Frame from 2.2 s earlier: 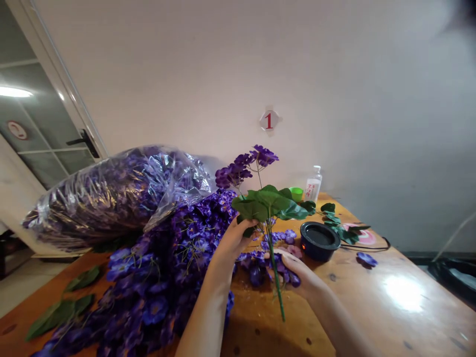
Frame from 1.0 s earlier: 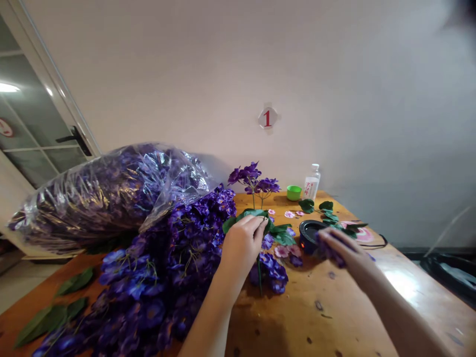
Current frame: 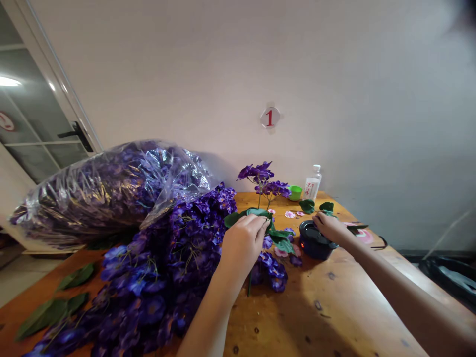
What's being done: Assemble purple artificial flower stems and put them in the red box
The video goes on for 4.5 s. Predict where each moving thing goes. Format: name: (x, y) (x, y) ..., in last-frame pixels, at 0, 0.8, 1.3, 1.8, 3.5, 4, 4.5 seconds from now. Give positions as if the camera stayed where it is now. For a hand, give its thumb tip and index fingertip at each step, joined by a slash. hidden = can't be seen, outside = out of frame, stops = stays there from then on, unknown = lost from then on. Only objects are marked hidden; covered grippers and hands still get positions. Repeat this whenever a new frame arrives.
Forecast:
leafy purple flower stem: (259, 218) (256, 217) (266, 248) (266, 249) (257, 235) (256, 218) (260, 217)
small purple blossom sprig: (320, 221) (329, 211) (305, 227) (311, 227) hidden hidden hidden
left hand: (266, 223)/(270, 225) (261, 220)/(265, 223) (269, 249)/(270, 250) (269, 250)/(268, 252) (252, 224)/(255, 230) (250, 209)/(252, 211) (251, 210)/(252, 211)
right hand: (313, 217)/(314, 223) (330, 199)/(327, 208) (300, 214)/(294, 208) (305, 213)/(297, 207) (266, 270)/(264, 254) (284, 278)/(277, 265) (260, 263)/(255, 257)

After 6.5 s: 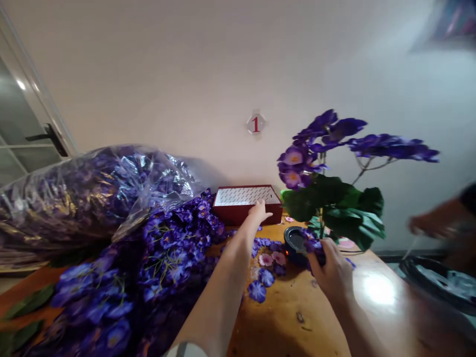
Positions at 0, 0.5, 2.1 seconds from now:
leafy purple flower stem: (331, 196) (354, 193) (344, 193)
small purple blossom sprig: (312, 245) (330, 245) (326, 247)
right hand: (310, 248)/(313, 245) (326, 243)/(330, 242) (321, 244)/(326, 248)

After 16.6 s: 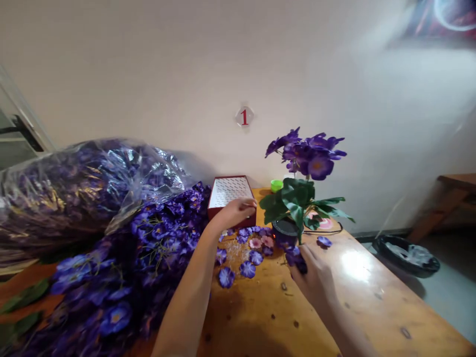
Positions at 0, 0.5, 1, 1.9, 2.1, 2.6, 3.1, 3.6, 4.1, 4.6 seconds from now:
leafy purple flower stem: (300, 195) (237, 223) (216, 219) (231, 236) (224, 235) stops
small purple blossom sprig: (295, 259) (258, 303) (268, 275) (288, 248) (290, 245) (271, 259) (247, 230) (250, 233) (281, 280) (295, 292)
right hand: (292, 258)/(292, 258) (249, 296)/(243, 278) (259, 266)/(258, 261) (285, 243)/(284, 248) (289, 241)/(283, 243) (276, 246)/(271, 241) (281, 242)/(263, 248) (250, 245)/(252, 256) unknown

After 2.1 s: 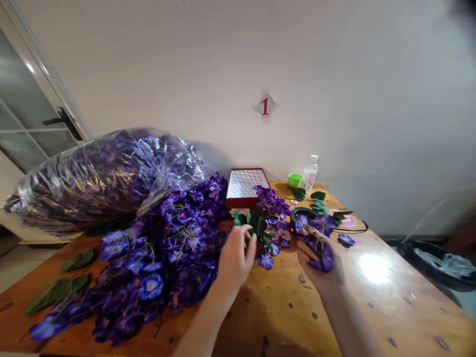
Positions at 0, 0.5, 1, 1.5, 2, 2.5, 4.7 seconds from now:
leafy purple flower stem: (255, 222) (255, 222) (255, 222) (255, 222) (255, 222) (255, 222) (251, 189)
small purple blossom sprig: (315, 238) (296, 249) (271, 219) (273, 223) (305, 271) (319, 285) hidden
left hand: (251, 238)/(251, 228) (280, 237)/(278, 252) (266, 220)/(263, 238) (269, 227)/(265, 245) (286, 255)/(285, 269) (297, 285)/(289, 306) (250, 204)/(253, 206)
right hand: (314, 234)/(307, 235) (302, 237)/(295, 232) (306, 234)/(285, 239) (275, 234)/(274, 245) unknown

